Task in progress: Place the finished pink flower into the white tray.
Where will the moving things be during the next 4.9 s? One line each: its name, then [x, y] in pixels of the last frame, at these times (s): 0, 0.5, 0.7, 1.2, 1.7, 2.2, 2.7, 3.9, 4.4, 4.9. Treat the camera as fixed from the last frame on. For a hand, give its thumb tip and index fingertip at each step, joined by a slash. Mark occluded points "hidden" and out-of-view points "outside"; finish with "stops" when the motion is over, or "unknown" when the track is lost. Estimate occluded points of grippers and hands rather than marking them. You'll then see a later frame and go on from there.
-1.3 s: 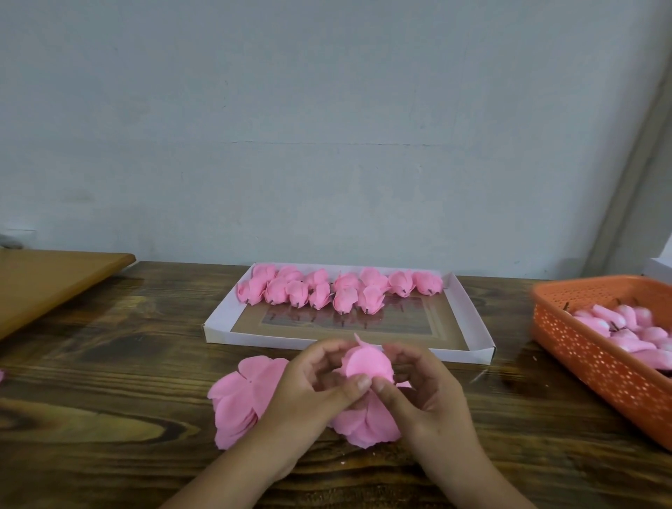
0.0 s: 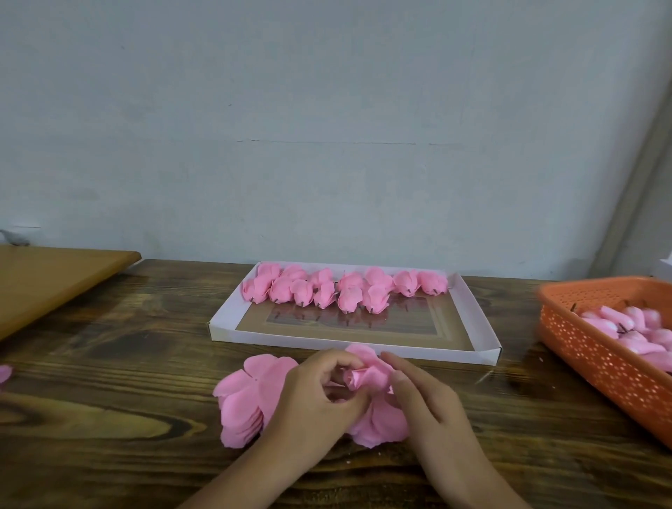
pink artificial flower: [366, 373] [365, 372] [363, 371] [373, 374] [373, 382] [379, 390] [379, 381] [339, 380] [337, 386] [335, 397]
left hand: [372, 386]/[371, 365] [375, 387]/[362, 325] [377, 389]/[373, 333] [373, 393]/[383, 372] [377, 395]/[389, 378] [370, 404]/[385, 395] [353, 381]/[365, 331] [378, 364]/[386, 375] [367, 348]/[377, 381] [348, 341]/[344, 387]
right hand: [392, 372]/[364, 349] [378, 379]/[364, 349] [374, 384]/[358, 351] [387, 376]/[373, 352] [382, 380]/[367, 367] [380, 385]/[383, 383] [386, 375]/[366, 366] [353, 392]/[330, 377] [349, 415]/[344, 444] [343, 421]/[332, 439]

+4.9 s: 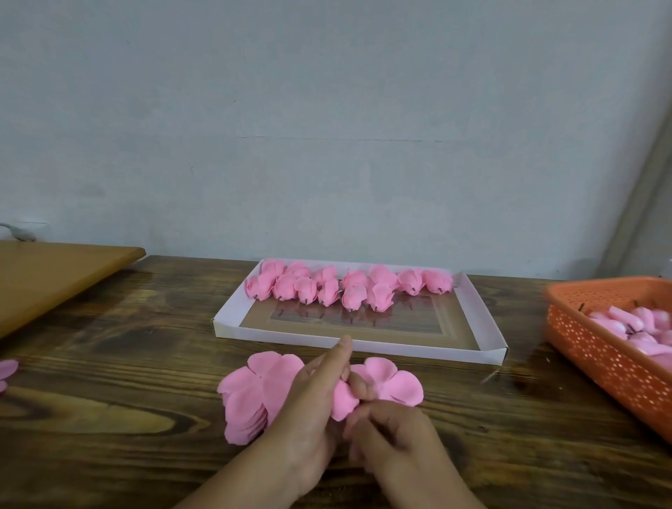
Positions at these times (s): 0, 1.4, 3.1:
pink artificial flower: [340, 396] [334, 412] [336, 406]
left hand: [354, 340]/[349, 385] [345, 341]/[339, 372] [345, 338]/[334, 375]
right hand: [348, 420]/[337, 438] [331, 410]/[325, 416] [333, 427]/[338, 456]

